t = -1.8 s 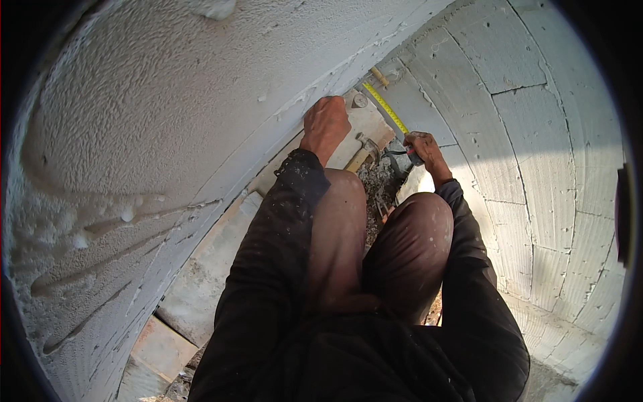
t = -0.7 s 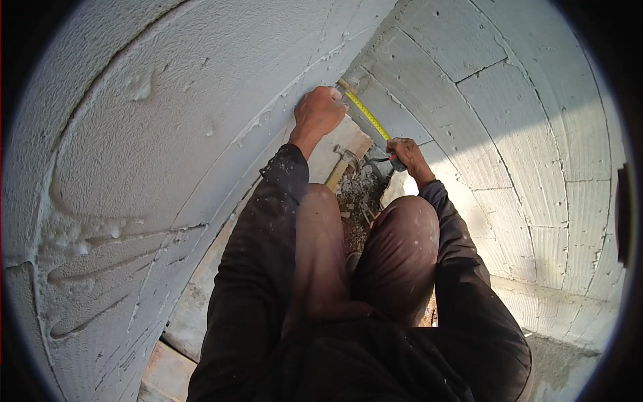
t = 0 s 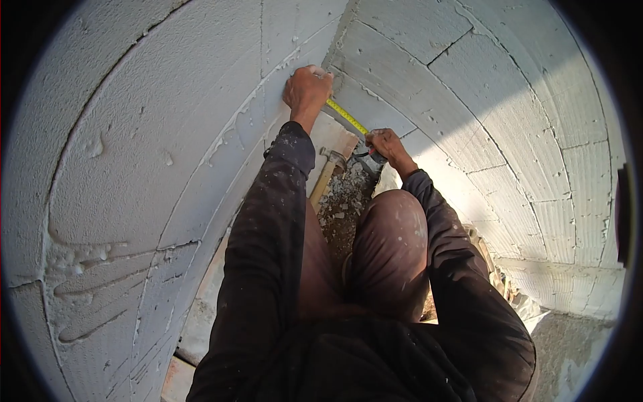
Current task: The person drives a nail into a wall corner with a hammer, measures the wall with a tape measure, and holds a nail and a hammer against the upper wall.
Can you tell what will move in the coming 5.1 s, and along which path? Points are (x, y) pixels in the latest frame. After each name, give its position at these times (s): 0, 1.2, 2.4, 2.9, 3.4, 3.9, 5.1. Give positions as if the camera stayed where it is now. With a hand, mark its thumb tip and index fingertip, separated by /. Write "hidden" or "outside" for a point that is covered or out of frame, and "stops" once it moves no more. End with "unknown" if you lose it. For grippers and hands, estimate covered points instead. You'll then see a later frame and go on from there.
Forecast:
left hand: (330, 76)/(325, 79) (328, 74)/(326, 77) (331, 77)/(327, 78) (327, 85)/(308, 68) (327, 59)/(311, 48) (309, 59)/(305, 48) (315, 61)/(327, 71)

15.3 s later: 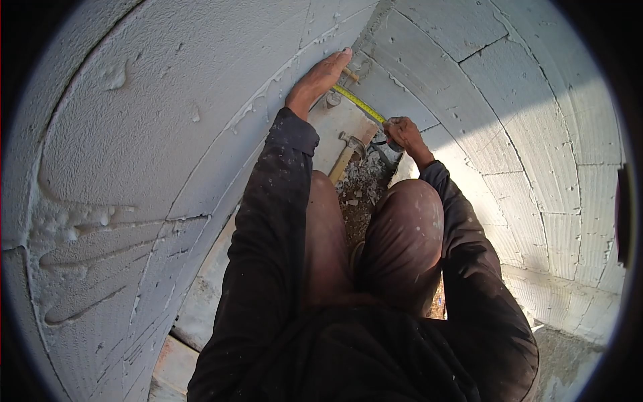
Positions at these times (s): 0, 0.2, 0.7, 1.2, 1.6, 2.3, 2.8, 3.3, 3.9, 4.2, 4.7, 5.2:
tape measure with yellow blade: (379, 118) (379, 118) (379, 117) (427, 148) (508, 232) hidden hidden hidden hidden hidden hidden hidden
left hand: (349, 54)/(345, 52) (348, 53)/(345, 54) (349, 53)/(344, 52) (347, 50)/(341, 54) (409, 161)/(399, 164) unknown
right hand: (384, 127)/(387, 125) (383, 130)/(385, 128) (383, 130)/(384, 128) (439, 156)/(440, 155) (521, 243)/(516, 246) unknown

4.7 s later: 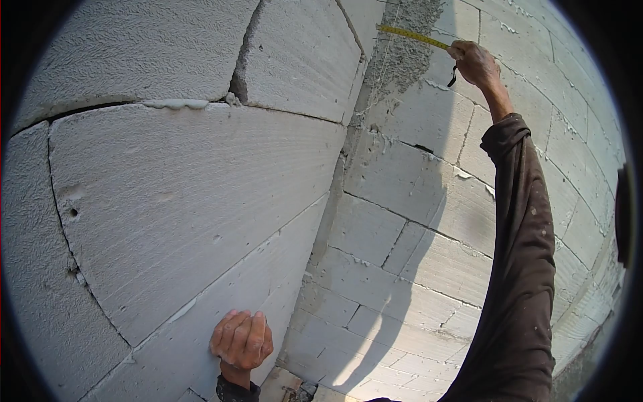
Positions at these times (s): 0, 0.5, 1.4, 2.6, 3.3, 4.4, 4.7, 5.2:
tape measure with yellow blade: (440, 45) (439, 46) (438, 45) (440, 47) (358, 347) (346, 388) (337, 387) (311, 381)
left hand: (256, 321)/(261, 315) (257, 321)/(261, 316) (255, 320)/(261, 317) (256, 322)/(261, 316) (259, 317)/(266, 313) (245, 369)/(242, 365) (263, 370)/(260, 368) outside/(314, 399)
right hand: (451, 50)/(450, 49) (452, 50)/(451, 51) (451, 52)/(451, 53) (452, 51)/(452, 50) (360, 353)/(354, 358) (349, 391)/(350, 397) (340, 391)/(340, 396) (314, 383)/(316, 387)

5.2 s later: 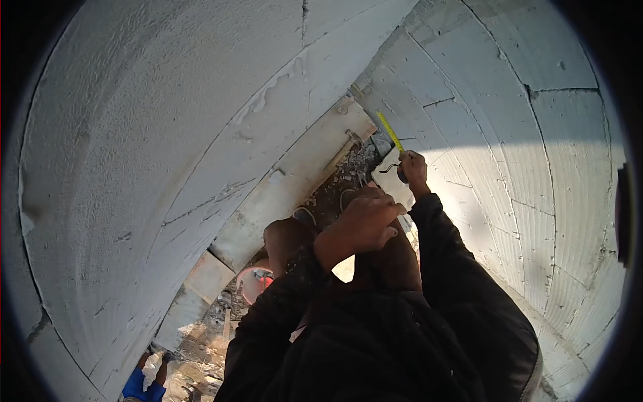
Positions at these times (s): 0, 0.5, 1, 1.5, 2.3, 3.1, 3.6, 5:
tape measure with yellow blade: (399, 146) (371, 129) (367, 125) stops
left hand: (392, 231)/(401, 210) (364, 196)/(369, 191) (351, 198)/(357, 185) (347, 197)/(353, 184) (345, 199)/(350, 184) (345, 200)/(351, 184) (349, 198)/(352, 183) (356, 181)/(357, 172)
right hand: (402, 153)/(401, 160) (374, 134)/(374, 138) (369, 130)/(371, 133) (366, 129)/(368, 131) (365, 129)/(366, 132) (365, 129)/(366, 130) (367, 130)/(367, 131) (345, 118)/(347, 123)

